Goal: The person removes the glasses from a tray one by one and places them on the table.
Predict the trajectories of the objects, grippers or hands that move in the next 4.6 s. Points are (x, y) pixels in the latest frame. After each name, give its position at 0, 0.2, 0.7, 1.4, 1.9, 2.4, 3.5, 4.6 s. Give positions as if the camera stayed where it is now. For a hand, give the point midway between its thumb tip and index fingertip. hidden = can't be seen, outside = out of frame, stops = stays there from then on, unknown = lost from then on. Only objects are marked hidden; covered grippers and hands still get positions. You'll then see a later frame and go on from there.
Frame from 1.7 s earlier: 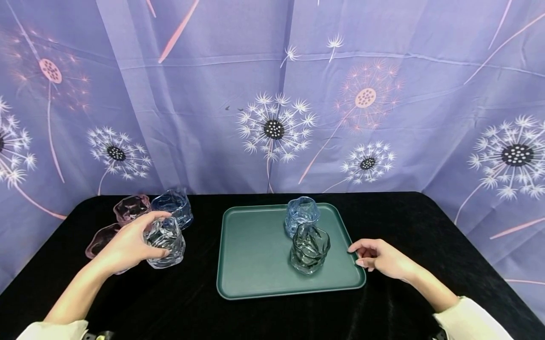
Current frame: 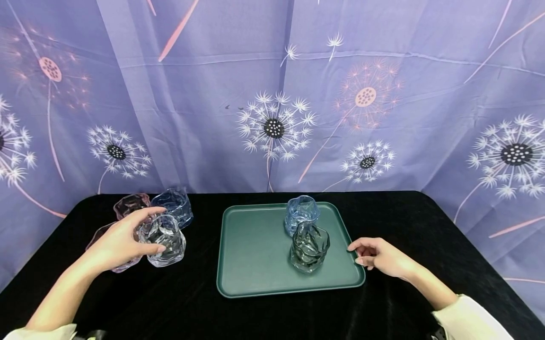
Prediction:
left hand: (168, 227) (168, 224) (178, 218) (216, 214) (241, 215) (264, 214) (296, 209) (316, 205)

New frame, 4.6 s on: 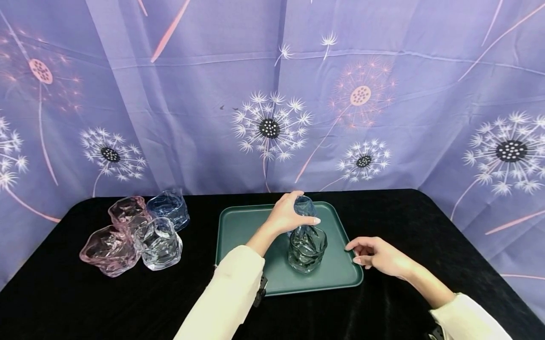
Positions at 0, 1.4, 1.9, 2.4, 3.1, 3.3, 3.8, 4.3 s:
blue faceted glass: (301, 213) (299, 213) (294, 212) (281, 216) (262, 222) (255, 227) (235, 239) (207, 252)
left hand: (313, 205) (309, 204) (303, 202) unknown

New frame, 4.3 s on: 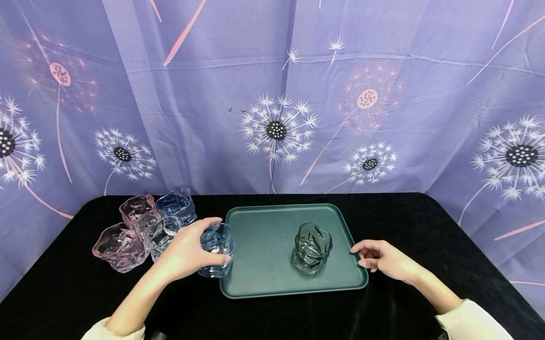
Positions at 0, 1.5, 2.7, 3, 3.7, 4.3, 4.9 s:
blue faceted glass: (215, 250) (108, 290) (98, 288) stops
left hand: (229, 237) (119, 271) (105, 265) (102, 261) (137, 247) (208, 238) (259, 244)

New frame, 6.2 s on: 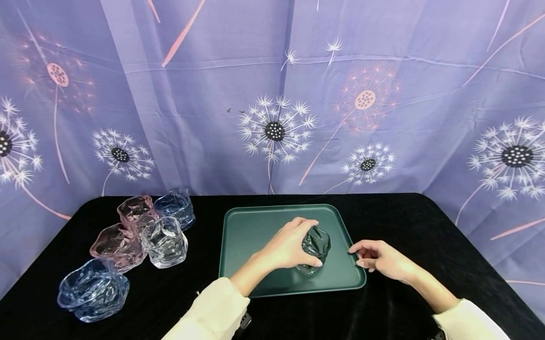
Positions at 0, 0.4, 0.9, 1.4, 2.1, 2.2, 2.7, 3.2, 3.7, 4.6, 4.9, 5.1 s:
dark gray-green faceted glass: (311, 249) (310, 249) (304, 249) (290, 246) (249, 244) (240, 246) (200, 257) (180, 272) (155, 276) (150, 279) stops
left hand: (323, 242) (321, 242) (315, 241) (301, 239) (258, 236) (249, 237) (209, 247) (189, 261) (165, 266) (154, 269) stops

